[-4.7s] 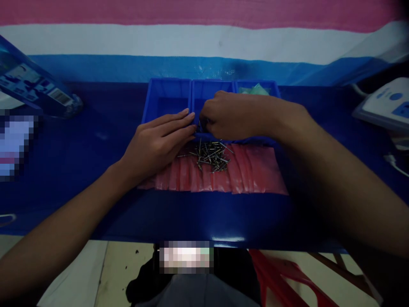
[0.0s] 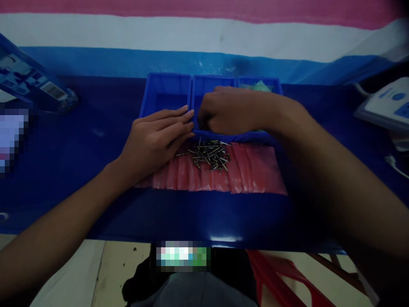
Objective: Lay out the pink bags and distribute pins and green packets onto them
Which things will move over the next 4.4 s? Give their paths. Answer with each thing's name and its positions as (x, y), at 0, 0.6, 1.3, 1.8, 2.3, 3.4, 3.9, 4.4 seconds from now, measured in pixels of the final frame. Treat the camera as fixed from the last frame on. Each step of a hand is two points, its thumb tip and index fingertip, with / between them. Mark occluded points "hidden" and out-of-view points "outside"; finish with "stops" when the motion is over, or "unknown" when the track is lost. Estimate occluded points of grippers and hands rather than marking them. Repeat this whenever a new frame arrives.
first bunch of green packets: (257, 87) (257, 87) (257, 87) (256, 98) (255, 104) (152, 149) (179, 170) (184, 162)
left hand: (193, 136)/(198, 132) (192, 136)/(199, 132) (190, 137)/(199, 126) (189, 135)/(202, 129) (189, 134)/(200, 129) (142, 163)/(140, 148) (153, 178)/(156, 154) (165, 185)/(177, 165)
right hand: (206, 122)/(212, 131) (211, 110)/(201, 111) unknown

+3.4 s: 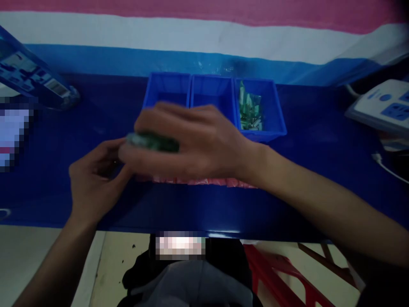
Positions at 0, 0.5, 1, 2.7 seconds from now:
first bunch of green packets: (153, 142) (178, 163) (183, 157) (192, 157)
left hand: (143, 157)/(141, 143) (154, 172)/(157, 149) (165, 179)/(177, 159) (147, 253)/(156, 232)
right hand: (156, 151)/(105, 154) (178, 184)/(155, 182) (209, 153)/(187, 150) (253, 127)/(237, 85)

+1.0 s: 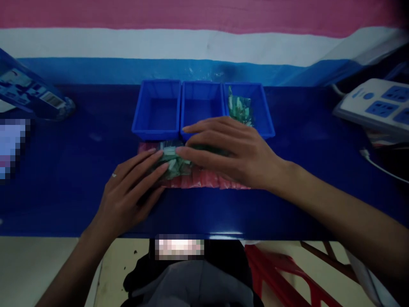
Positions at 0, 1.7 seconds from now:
first bunch of green packets: (176, 162) (188, 160)
left hand: (160, 184)/(170, 165) (147, 258)/(156, 236)
right hand: (199, 158)/(178, 156) (245, 130)/(228, 89)

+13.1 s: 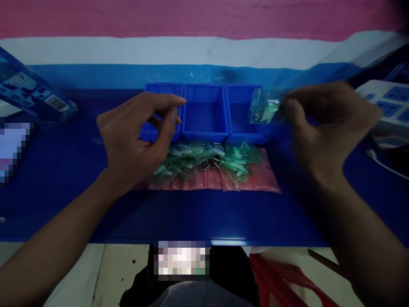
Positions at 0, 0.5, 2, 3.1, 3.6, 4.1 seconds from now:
small green packet: (267, 107) (240, 126) stops
small green packet: hidden hidden (224, 149) (226, 143) (231, 149) (266, 101)
left hand: (177, 114)/(188, 106) (185, 140)/(194, 134) unknown
right hand: (280, 106)/(282, 96) (246, 133)/(237, 133) (243, 150)/(247, 129) (246, 161)/(241, 149) (247, 141)/(251, 123) (274, 108)/(291, 87)

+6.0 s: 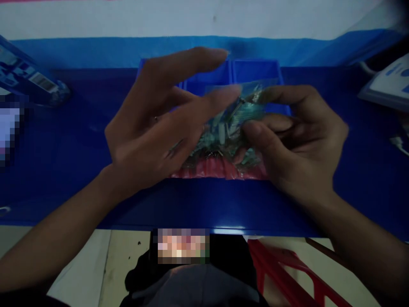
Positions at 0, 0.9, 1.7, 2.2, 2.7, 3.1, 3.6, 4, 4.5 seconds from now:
small green packet: (233, 115) hidden hidden (239, 119) hidden (258, 76) (246, 91) stops
left hand: (213, 132)/(211, 85) (199, 107)/(214, 71) (216, 123)/(209, 98) (211, 127)/(231, 86) (206, 132)/(224, 121) (164, 74)/(179, 49) (188, 104)/(196, 102) (186, 104)/(191, 102) (184, 105)/(188, 102)
right hand: (246, 129)/(254, 106) (262, 129)/(247, 123) (232, 152)/(238, 100) (257, 126)/(249, 107) (241, 134)/(238, 129) (275, 80)/(283, 60) (254, 104)/(242, 101) (243, 111)/(240, 104) (243, 110)/(242, 101)

